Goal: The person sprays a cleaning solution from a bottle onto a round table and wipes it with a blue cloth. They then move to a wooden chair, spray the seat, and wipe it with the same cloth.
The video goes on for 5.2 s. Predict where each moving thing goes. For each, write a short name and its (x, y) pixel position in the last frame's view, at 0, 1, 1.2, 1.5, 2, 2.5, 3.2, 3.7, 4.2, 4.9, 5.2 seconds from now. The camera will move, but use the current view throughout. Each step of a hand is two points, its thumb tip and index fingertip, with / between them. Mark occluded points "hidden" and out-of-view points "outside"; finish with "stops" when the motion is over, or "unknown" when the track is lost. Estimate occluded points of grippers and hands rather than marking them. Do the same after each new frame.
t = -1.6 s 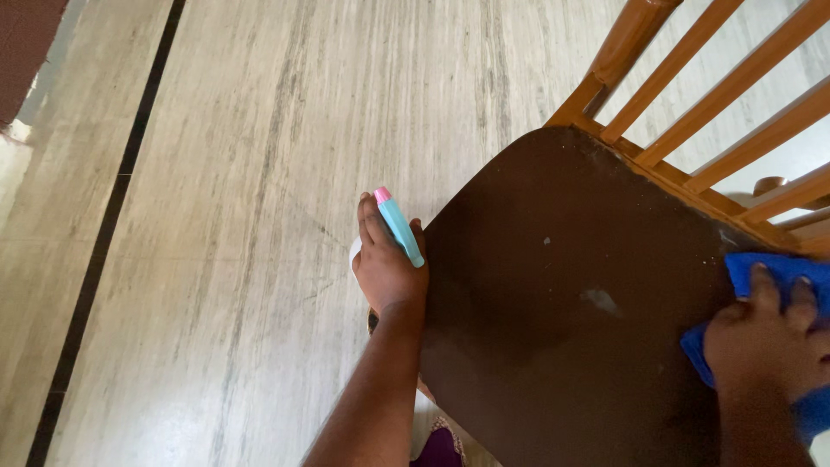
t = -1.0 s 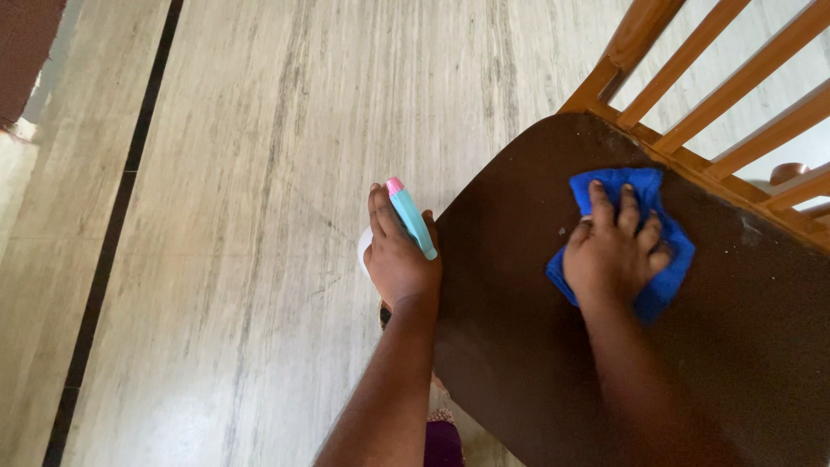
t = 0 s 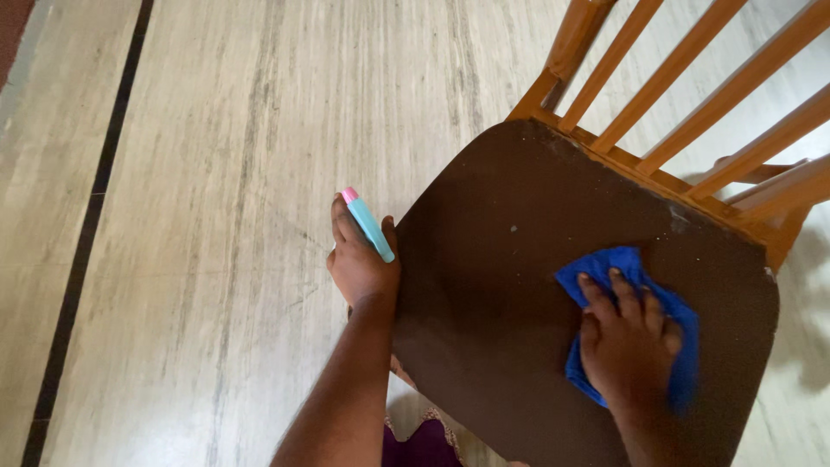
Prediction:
white spray bottle with teal and pink nozzle: (367, 230) (369, 242) (349, 253) (296, 306) (294, 407) (278, 436) (399, 457) (394, 460) (319, 441) outside (353, 454)
blue cloth: (632, 322) (681, 323) (669, 318) (534, 274) (402, 325) (619, 374) (533, 401) (528, 411) (718, 421) (692, 444) outside
left hand: (386, 218)/(335, 198) (396, 229)/(339, 200) (380, 244)/(330, 204) (316, 296)/(305, 239) (296, 420)/(325, 348) outside/(408, 403) outside/(421, 408) outside/(424, 392) outside/(437, 455) outside outside/(483, 466)
right hand: (586, 316)/(590, 277) (639, 303)/(644, 269) (632, 297)/(643, 265) (503, 263)/(513, 230) (360, 339)/(350, 310) (572, 357)/(587, 320) (487, 386)/(507, 350) (478, 418)/(491, 366) (674, 408)/(694, 367) (679, 456)/(697, 413) (537, 441)/(561, 405)

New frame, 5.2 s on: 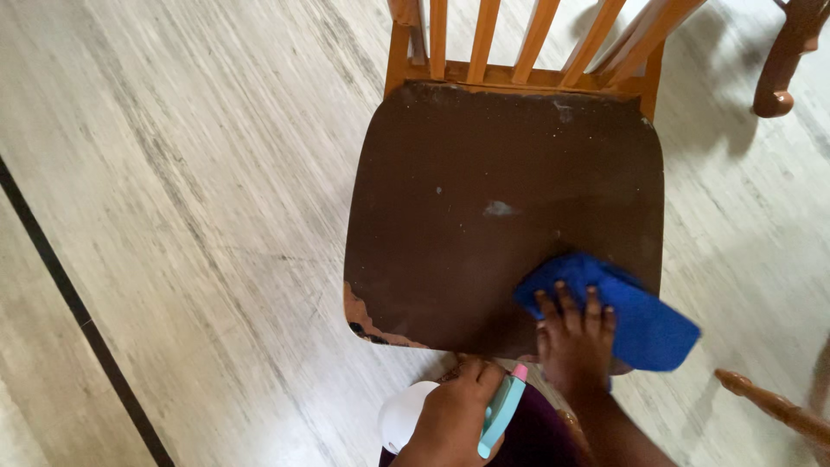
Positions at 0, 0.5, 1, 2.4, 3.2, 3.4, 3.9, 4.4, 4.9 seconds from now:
white spray bottle with teal and pink nozzle: (410, 416) (455, 398) (436, 370) (359, 312) (309, 319) (299, 326) (269, 376) (314, 379) (328, 381)
blue cloth: (610, 311) (606, 321) (639, 182) (512, 139) (566, 160) (508, 146) (415, 285) (546, 215) (648, 190)
left hand: (498, 427)/(499, 374) (465, 394)/(468, 336) (441, 372)/(444, 317) (354, 321)/(356, 266) (325, 313)/(317, 254) (315, 319)/(301, 257) (294, 357)/(269, 288) (314, 382)/(307, 343) (332, 380)/(314, 338)
right hand: (537, 325)/(542, 292) (547, 345)/(538, 312) (605, 173)/(630, 132) (460, 156)/(458, 120) (508, 143)/(532, 108) (449, 141)/(464, 104) (382, 333)/(361, 306) (501, 246)/(488, 212) (602, 208)/(604, 168)

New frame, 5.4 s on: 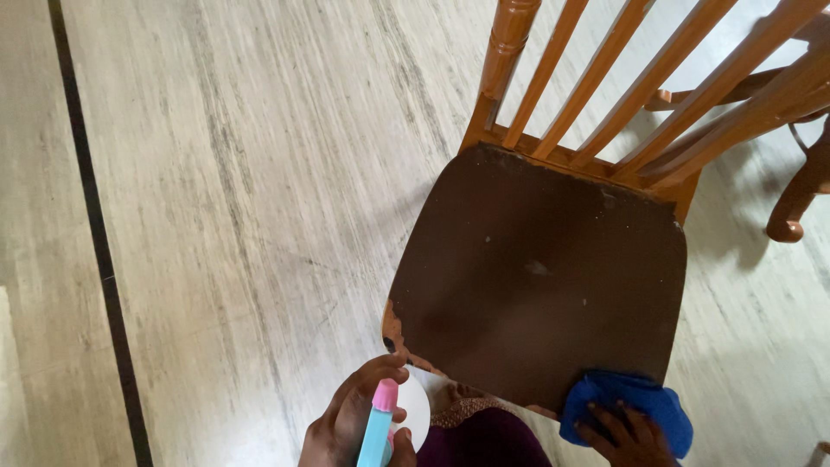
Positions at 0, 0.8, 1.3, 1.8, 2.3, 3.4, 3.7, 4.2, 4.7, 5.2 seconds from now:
white spray bottle with teal and pink nozzle: (390, 418) outside outside outside outside outside (776, 350) outside outside outside
blue cloth: (626, 410) (612, 420) (532, 395) outside outside outside outside outside outside outside
wooden chair with dark brown seat: (571, 195) (571, 195) (571, 195) (571, 195) (571, 195) (626, 127) (613, 158) (597, 271) (549, 344) (565, 361)
left hand: (395, 423)/(394, 373) outside/(379, 411) outside/(359, 420) outside/(358, 460) outside/(506, 395) outside (829, 348)/(823, 226) outside outside outside
right hand: (597, 446)/(575, 418) (627, 423)/(603, 396) (537, 392)/(544, 332) (413, 454)/(413, 363) outside/(563, 354) outside outside outside outside outside

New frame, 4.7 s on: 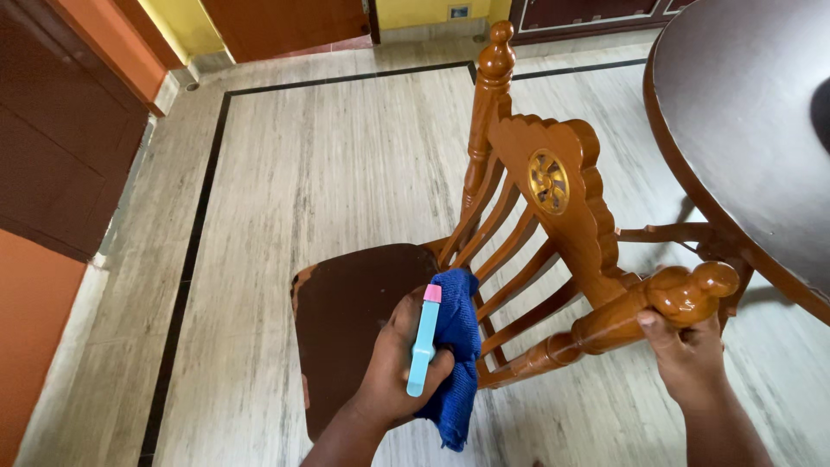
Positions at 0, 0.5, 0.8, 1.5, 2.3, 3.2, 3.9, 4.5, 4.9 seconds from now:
white spray bottle with teal and pink nozzle: (423, 345) (458, 380) (471, 428) outside outside outside outside outside outside
blue cloth: (455, 357) (488, 366) (502, 413) outside outside outside outside (692, 426) (701, 437)
wooden chair with dark brown seat: (486, 292) (488, 283) (494, 320) outside stops
left hand: (443, 354)/(439, 294) (477, 389)/(472, 327) (490, 441)/(481, 375) outside outside outside outside outside outside
right hand: (648, 319)/(652, 294) (644, 308)/(665, 275) (651, 338)/(690, 291) outside outside outside (735, 441)/(763, 423) (642, 424)/(648, 406) (658, 427)/(669, 409)

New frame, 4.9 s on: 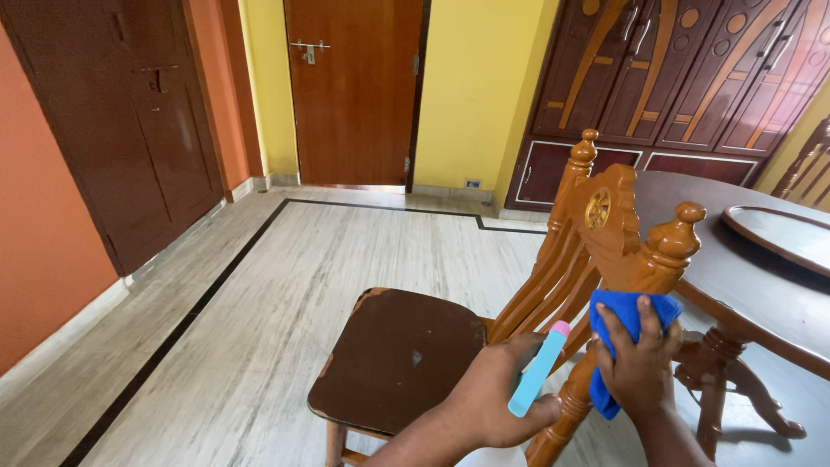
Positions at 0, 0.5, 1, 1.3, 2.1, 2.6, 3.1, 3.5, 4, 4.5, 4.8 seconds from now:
white spray bottle with teal and pink nozzle: (525, 397) (531, 390) (536, 392) (558, 371) (530, 396) (522, 403) (527, 391) (521, 392) (533, 418) (542, 441) (544, 443)
blue cloth: (628, 337) (657, 274) (667, 292) (684, 260) (648, 276) (608, 348) (629, 299) (661, 295) (591, 373) (583, 464) (589, 461)
left hand: (553, 404)/(550, 350) (560, 401)/(561, 353) (569, 407)/(570, 356) (583, 402)/(582, 352) (567, 397)/(569, 344) (560, 401)/(563, 347) (559, 395)/(562, 351) (547, 392)/(547, 357) (544, 430)/(549, 389) (549, 463)/(544, 421) (548, 466)/(550, 425)
right hand: (598, 341)/(601, 312) (638, 262)/(658, 236) (692, 256)/(709, 234) (719, 213)/(736, 197) (620, 267)/(645, 240) (589, 351)/(599, 324) (619, 285)/(659, 255) (698, 258)/(712, 244) (607, 352)/(651, 339) (595, 442)/(630, 428) (598, 443)/(642, 431)

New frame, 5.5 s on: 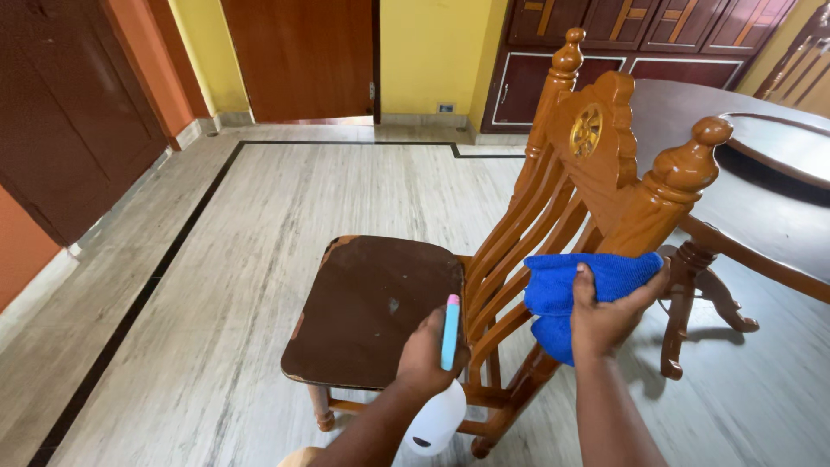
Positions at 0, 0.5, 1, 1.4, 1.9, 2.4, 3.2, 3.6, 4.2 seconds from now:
white spray bottle with teal and pink nozzle: (441, 389) (412, 351) (413, 356) stops
blue cloth: (577, 296) (559, 326) (561, 324) (588, 293) (607, 317) (580, 303) (613, 322) (603, 326) (650, 209)
left hand: (465, 350)/(448, 309) (426, 319)/(398, 288) (425, 331)/(400, 290) (425, 329)/(398, 289) (426, 330)/(400, 290) stops
right hand: (581, 269)/(668, 260) (558, 308)/(632, 306) (565, 303)/(636, 303) (583, 268)/(667, 257) (619, 295)/(616, 274) (590, 279)/(658, 274) (635, 285)/(623, 272) (646, 272)/(621, 259) (683, 187)/(742, 148)

